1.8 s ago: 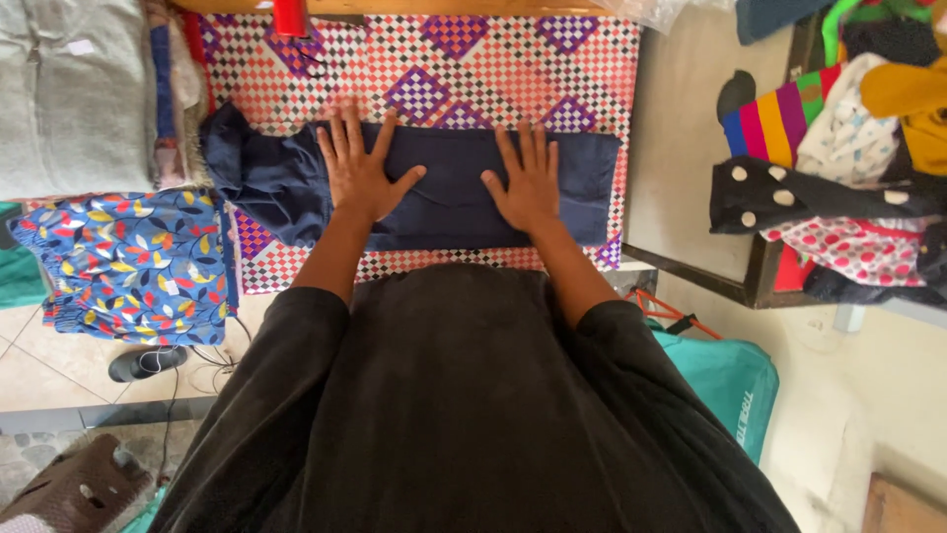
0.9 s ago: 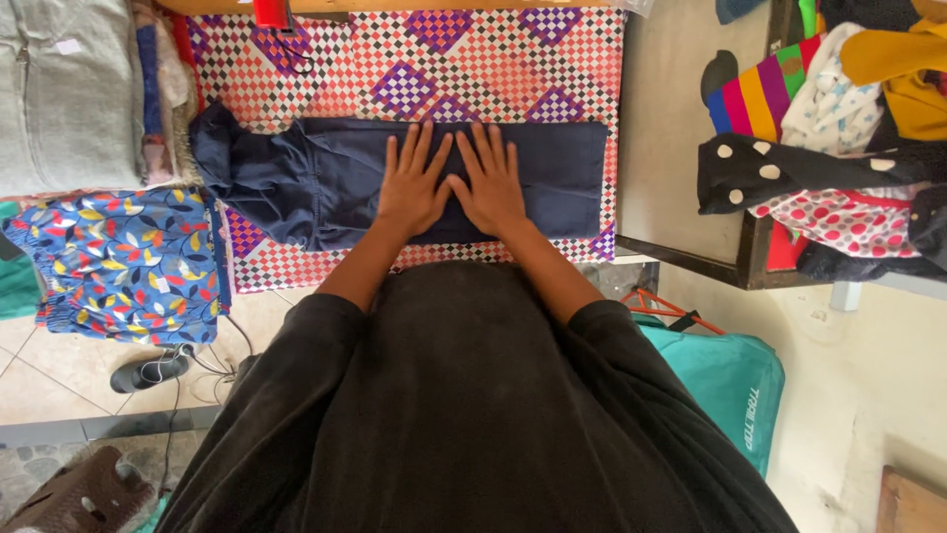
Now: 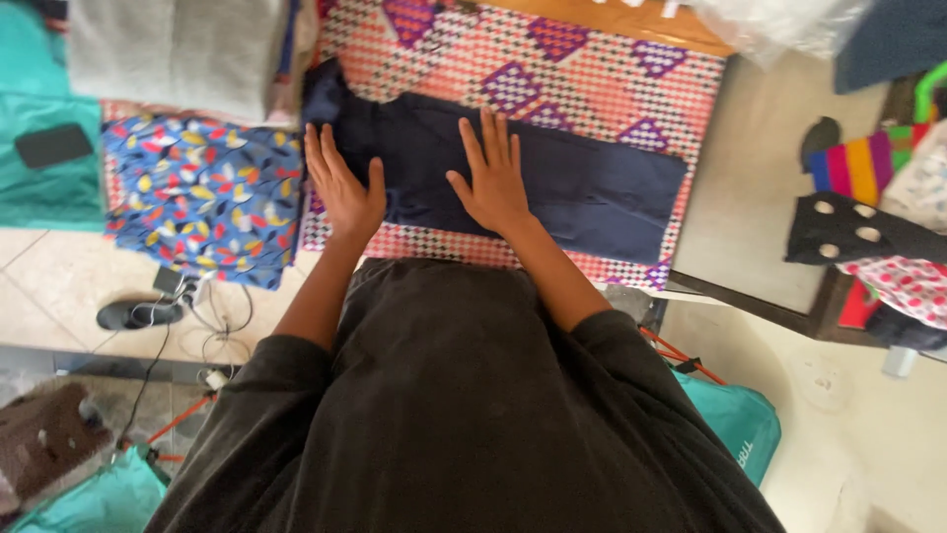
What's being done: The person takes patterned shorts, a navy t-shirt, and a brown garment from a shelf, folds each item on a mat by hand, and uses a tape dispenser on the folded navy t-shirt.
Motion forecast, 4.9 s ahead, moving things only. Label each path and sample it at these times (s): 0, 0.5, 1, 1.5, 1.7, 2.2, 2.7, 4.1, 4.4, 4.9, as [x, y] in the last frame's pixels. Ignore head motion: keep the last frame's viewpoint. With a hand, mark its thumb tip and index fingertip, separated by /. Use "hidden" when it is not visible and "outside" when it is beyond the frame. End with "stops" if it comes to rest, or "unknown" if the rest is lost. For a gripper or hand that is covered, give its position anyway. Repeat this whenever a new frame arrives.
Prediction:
navy t-shirt with white print: [496, 170] [487, 171] [504, 178] [527, 182] stops
left hand: [375, 159]/[326, 125] [345, 126]/[337, 115] [369, 118]/[362, 81] [404, 145]/[413, 115] [411, 132]/[423, 100] [408, 118]/[426, 106] [446, 184]/[439, 136] [468, 188]/[446, 129] [479, 209]/[473, 146] [468, 183]/[466, 138]
right hand: [449, 171]/[461, 120] [426, 176]/[444, 127] [429, 139]/[437, 119] [500, 176]/[517, 160] [480, 172]/[493, 156] [510, 180]/[518, 183] [509, 153]/[517, 163] [511, 133]/[525, 124] [506, 208]/[522, 210] [520, 206]/[533, 203]

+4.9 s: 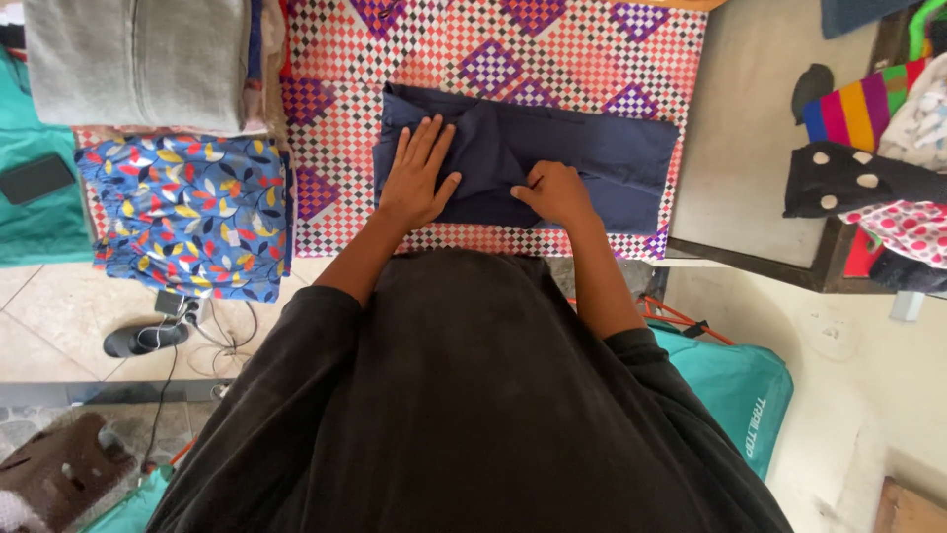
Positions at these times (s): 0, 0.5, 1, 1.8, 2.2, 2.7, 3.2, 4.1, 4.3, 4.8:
left hand: [461, 173]/[454, 126] [472, 106]/[464, 108] [453, 143]/[450, 110] [462, 163]/[438, 108] [466, 170]/[436, 109] [452, 148]/[438, 105] [445, 140]/[436, 102] [484, 168]/[482, 126] [487, 169]/[483, 126] [466, 154]/[463, 121]
right hand: [516, 189]/[529, 185] [512, 178]/[535, 195] [478, 153]/[474, 125] [462, 129]/[464, 126] [480, 137]/[489, 141] [476, 164]/[494, 164] [488, 187]/[499, 195] [511, 171]/[515, 177] [521, 179]/[525, 189] [491, 149]/[485, 137]

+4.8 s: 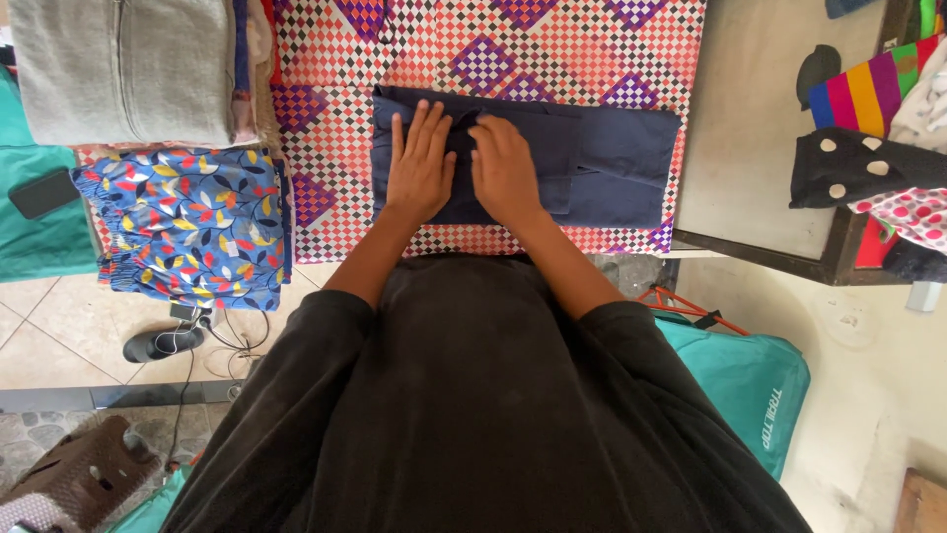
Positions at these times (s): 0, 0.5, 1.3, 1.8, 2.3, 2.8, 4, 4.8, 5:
navy t-shirt with white print: [524, 161] [523, 160] [512, 165] [513, 161] [436, 155] [472, 138] [525, 115] [534, 119] [529, 132]
left hand: [454, 152]/[448, 119] [449, 154]/[428, 108] [553, 181]/[550, 135] [573, 110]/[580, 101] [390, 130]/[384, 117] [419, 155]/[438, 170] [480, 177]/[466, 168] [485, 159]/[473, 172] [483, 181]/[468, 173]
right hand: [477, 147]/[470, 134] [461, 157]/[482, 113] [619, 183]/[673, 163] [581, 167]/[592, 134] [396, 205]/[391, 139] [505, 167]/[504, 146] [564, 176]/[567, 164] [577, 158]/[591, 173] [569, 182]/[588, 168]

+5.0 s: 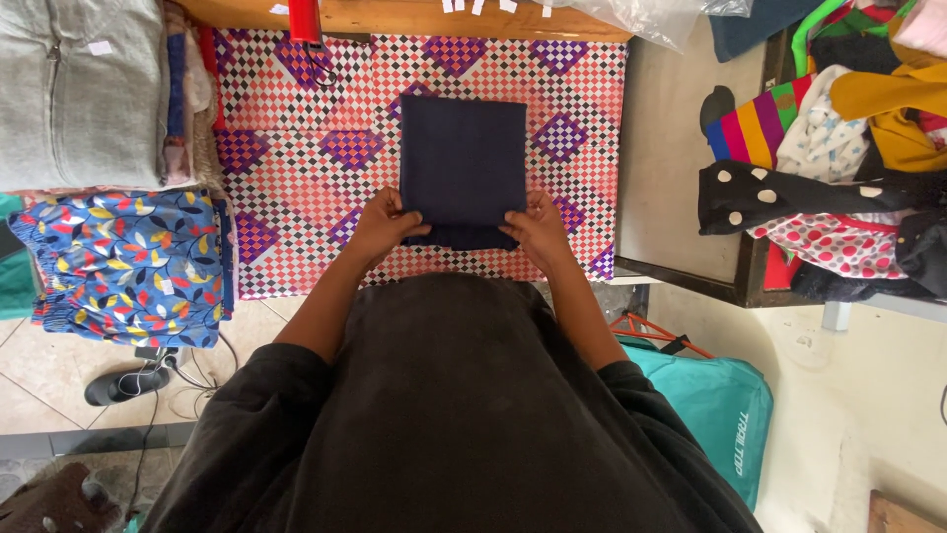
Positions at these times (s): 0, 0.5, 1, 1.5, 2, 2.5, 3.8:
navy t-shirt with white print: [463, 169] [459, 178] [457, 179] [456, 188] [461, 214] [443, 178] [439, 177]
left hand: [421, 215]/[406, 209] [411, 220]/[403, 226] [410, 232]/[416, 211] [412, 248]/[414, 225] [386, 167]/[386, 157] [410, 175]/[401, 134] [430, 180]/[431, 122]
right hand: [506, 215]/[523, 202] [508, 221]/[514, 223] [502, 229]/[499, 213] [497, 256]/[497, 223] [540, 172]/[532, 163] [489, 163]/[500, 138] [449, 172]/[465, 118]

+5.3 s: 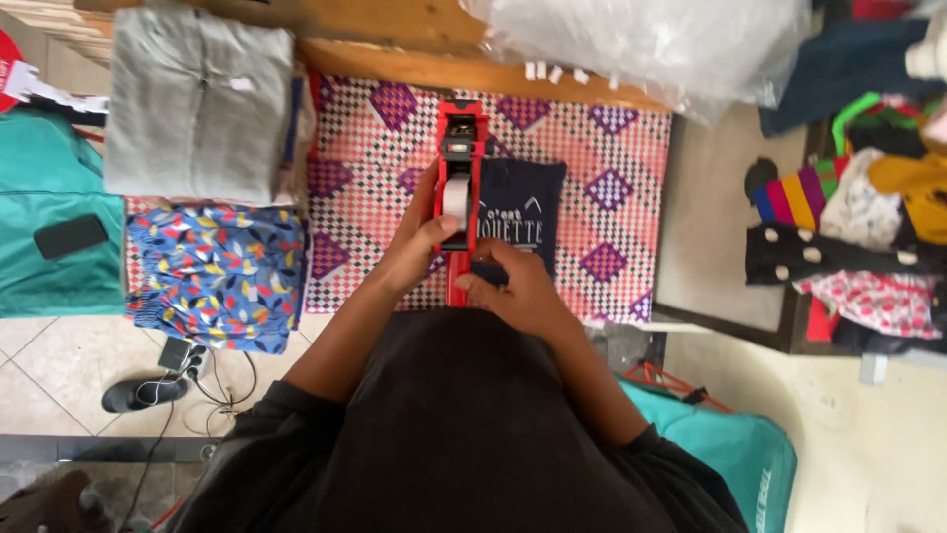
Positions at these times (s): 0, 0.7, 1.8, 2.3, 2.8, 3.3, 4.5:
red tape dispenser (label gun): [460, 185] [566, 254] stops
left hand: [453, 216]/[439, 154] [583, 303]/[565, 221] [585, 299]/[569, 206] [583, 301]/[565, 207] [581, 298]/[564, 208] [582, 299]/[565, 208] [590, 304]/[567, 208]
right hand: [463, 278]/[472, 254] [627, 250]/[627, 229] [638, 235]/[632, 220] [637, 235]/[629, 224] [637, 238]/[634, 221] [632, 240]/[632, 221] [656, 225]/[623, 233]

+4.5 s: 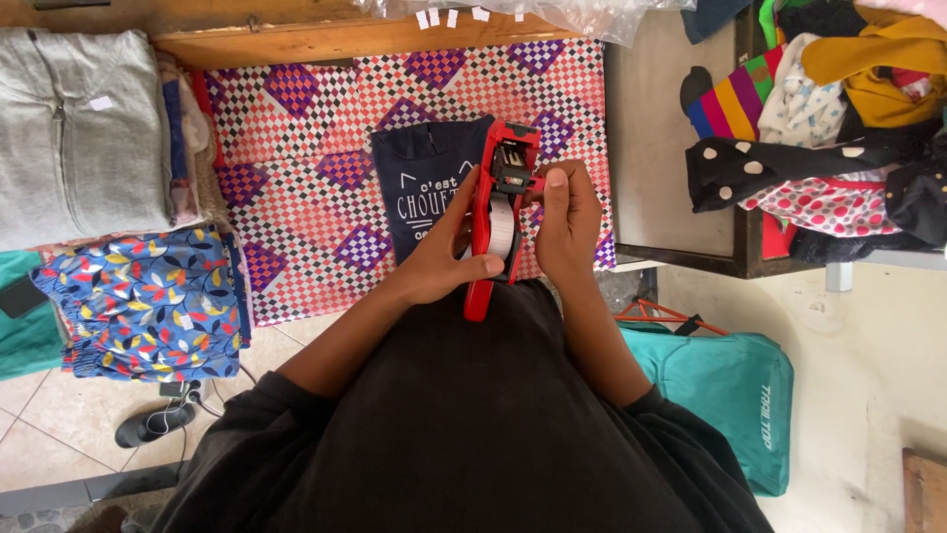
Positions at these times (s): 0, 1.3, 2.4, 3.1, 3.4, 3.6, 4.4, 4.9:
navy t-shirt with white print: [434, 188] [434, 188] [434, 188] [434, 188] [434, 188] [434, 188] [434, 188] [429, 208]
red tape dispenser (label gun): [502, 209] [467, 178] [473, 170] [464, 139] [315, 79] outside stops
left hand: [508, 270]/[479, 167] [489, 214]/[438, 160] [454, 201]/[426, 139] [466, 202]/[449, 160] [375, 166]/[327, 112] [299, 98]/[240, 38] [374, 197]/[361, 176] [413, 211]/[388, 190]
right hand: [562, 170]/[535, 184] [468, 259]/[473, 259] [477, 217]/[496, 234] [472, 205]/[476, 177] [361, 161]/[362, 122] [290, 98]/[293, 65] [452, 185]/[480, 151] [457, 210]/[466, 194]

